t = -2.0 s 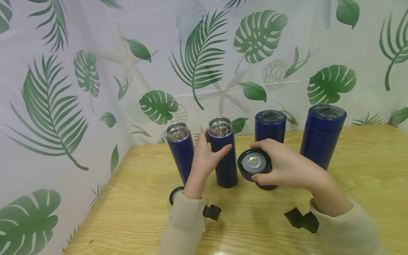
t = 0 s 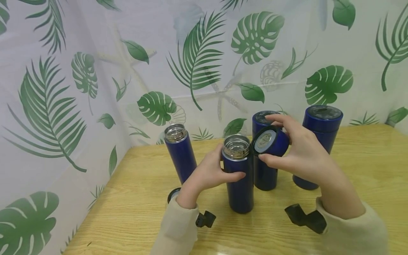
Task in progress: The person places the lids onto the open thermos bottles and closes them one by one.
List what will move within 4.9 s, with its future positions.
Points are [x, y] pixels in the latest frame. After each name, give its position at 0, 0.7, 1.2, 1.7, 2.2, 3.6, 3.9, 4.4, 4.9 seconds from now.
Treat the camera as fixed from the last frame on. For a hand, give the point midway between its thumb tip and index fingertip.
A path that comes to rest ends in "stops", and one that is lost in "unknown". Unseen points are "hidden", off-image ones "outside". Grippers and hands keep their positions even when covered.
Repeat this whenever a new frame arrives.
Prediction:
blue thermos bottle: [239, 177] [244, 180] [246, 182] [247, 184] stops
blue thermos lid: [271, 142] [259, 136] [252, 136] [247, 141] [245, 143] [246, 146] stops
left hand: [243, 156] [249, 158] [252, 159] [252, 155] [252, 157] stops
right hand: [265, 136] [257, 133] [250, 136] [246, 140] [245, 145] [247, 150] [248, 151] [248, 149] [251, 142]

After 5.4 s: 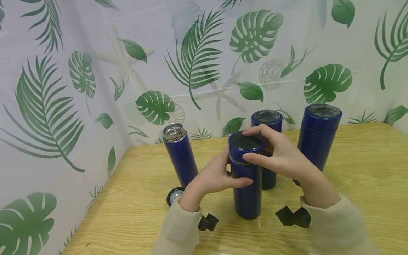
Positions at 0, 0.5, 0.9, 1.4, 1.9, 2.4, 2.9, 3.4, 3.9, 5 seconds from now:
right hand: [247, 144] [249, 143] [249, 146] [251, 145] [249, 138] [245, 141] [245, 141] [247, 138] [248, 137] [250, 137]

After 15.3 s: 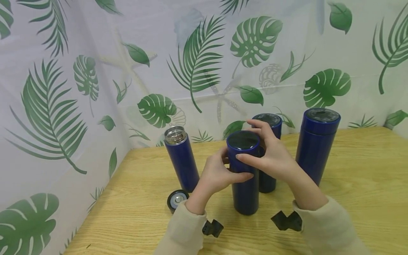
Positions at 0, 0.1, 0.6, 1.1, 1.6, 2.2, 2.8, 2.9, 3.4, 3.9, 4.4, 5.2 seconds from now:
blue thermos bottle: [245, 181] [245, 181] [237, 175] [226, 166] [225, 165] [220, 159] stops
blue thermos lid: [244, 145] [244, 145] [233, 140] [224, 133] [220, 131] stops
left hand: [250, 158] [250, 158] [240, 152] [229, 145] [225, 142] [222, 139] [214, 138] [210, 139] [177, 145] [155, 141] [150, 140] [147, 139]
right hand: [245, 137] [245, 138] [247, 137] [246, 138] [245, 140] [245, 137] [242, 140] [242, 141] [235, 147] [217, 139] [197, 150] [170, 168]

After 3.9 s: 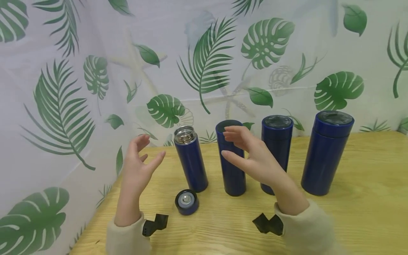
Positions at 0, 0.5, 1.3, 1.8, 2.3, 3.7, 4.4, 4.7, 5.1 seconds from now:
blue thermos lid: [187, 202] [187, 202] [187, 202] [187, 202] [181, 202] [202, 191] [218, 177] [221, 172] [228, 163]
blue thermos bottle: [192, 159] [192, 159] [192, 159] [192, 159] [192, 159] [192, 159] [191, 160] [192, 163] [196, 169]
left hand: [166, 142] [160, 141] [158, 139] [166, 139] [169, 142] [184, 136] [193, 139] [195, 143] [199, 148]
right hand: [228, 141] [208, 151] [180, 169] [179, 184] [182, 195] [205, 186] [220, 173] [223, 167] [227, 156]

